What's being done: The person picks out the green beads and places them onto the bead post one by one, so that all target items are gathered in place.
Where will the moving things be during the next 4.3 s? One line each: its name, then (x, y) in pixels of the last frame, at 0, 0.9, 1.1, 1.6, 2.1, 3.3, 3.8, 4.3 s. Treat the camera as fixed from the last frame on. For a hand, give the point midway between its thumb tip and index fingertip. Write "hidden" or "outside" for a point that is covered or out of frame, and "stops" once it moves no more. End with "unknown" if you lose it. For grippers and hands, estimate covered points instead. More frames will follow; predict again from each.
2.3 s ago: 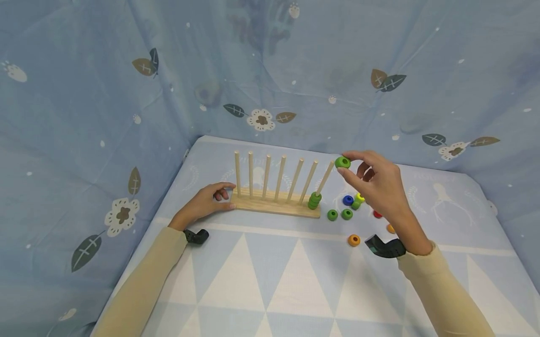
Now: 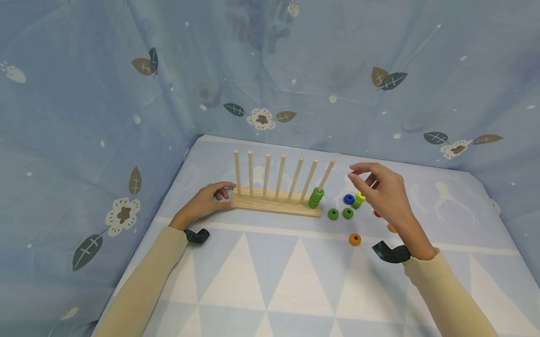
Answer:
right hand: (349, 173) (362, 181) (364, 183) (369, 186) (371, 192) (370, 197) stops

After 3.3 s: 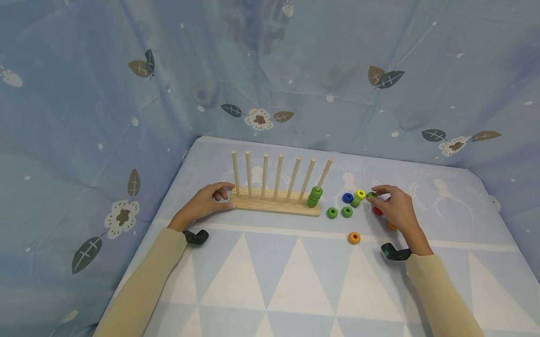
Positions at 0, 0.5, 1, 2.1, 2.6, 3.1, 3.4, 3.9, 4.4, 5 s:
green wooden bead: (370, 197) (370, 197) (370, 197) (374, 196) (378, 197) (377, 193) (375, 190) (373, 187) (370, 185) (368, 183)
right hand: (369, 195) (369, 197) (368, 199) (374, 196) (376, 197) (376, 193) (374, 191) (371, 188) (369, 185) (367, 183)

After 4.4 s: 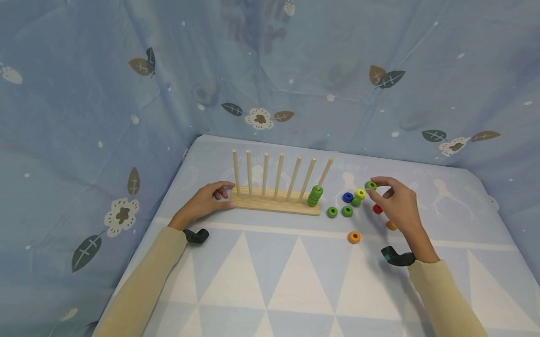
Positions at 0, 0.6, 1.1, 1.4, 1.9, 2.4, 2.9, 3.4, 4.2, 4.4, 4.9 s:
green wooden bead: (370, 185) (369, 184) (367, 183) (365, 182) (364, 181) (362, 179) (361, 177) (360, 175) (356, 172) (356, 171) (352, 168)
right hand: (369, 185) (367, 184) (365, 183) (364, 182) (362, 181) (360, 180) (359, 179) (358, 177) (356, 174) (354, 172) (350, 169)

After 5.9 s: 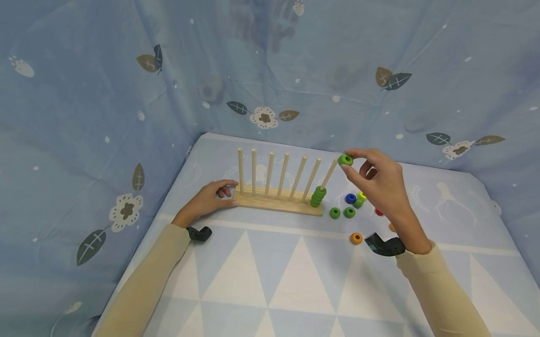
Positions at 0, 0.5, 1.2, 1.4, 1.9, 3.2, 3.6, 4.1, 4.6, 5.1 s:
green wooden bead: (345, 160) (341, 158) (336, 159) (330, 173) (322, 186) stops
right hand: (343, 162) (338, 159) (334, 160) (335, 162) (343, 172) (348, 207) (349, 210) (349, 211) stops

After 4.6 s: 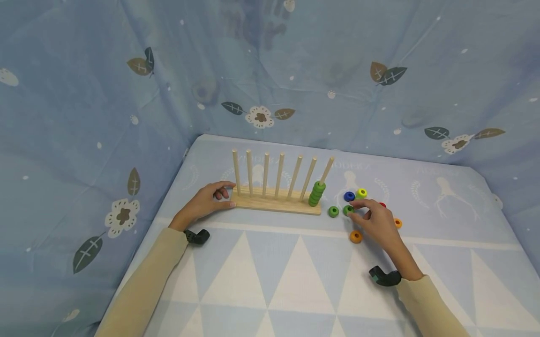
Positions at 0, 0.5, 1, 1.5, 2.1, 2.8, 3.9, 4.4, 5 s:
green wooden bead: (348, 211) (348, 211) (348, 211) (349, 211) (351, 208) (353, 203) (358, 194) (358, 190) (358, 187)
right hand: (348, 210) (347, 212) (346, 213) (346, 214) (349, 211) (351, 205) (355, 196) (355, 191) (356, 188)

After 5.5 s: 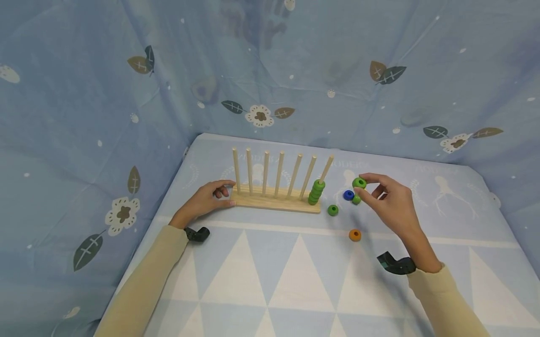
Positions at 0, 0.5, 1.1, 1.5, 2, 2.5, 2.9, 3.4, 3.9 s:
green wooden bead: (359, 183) (358, 180) (356, 177) (354, 175) (352, 169) (349, 164) (344, 159) (340, 156) (336, 154)
right hand: (357, 185) (356, 182) (354, 178) (353, 176) (350, 171) (346, 166) (342, 162) (337, 158) (334, 156)

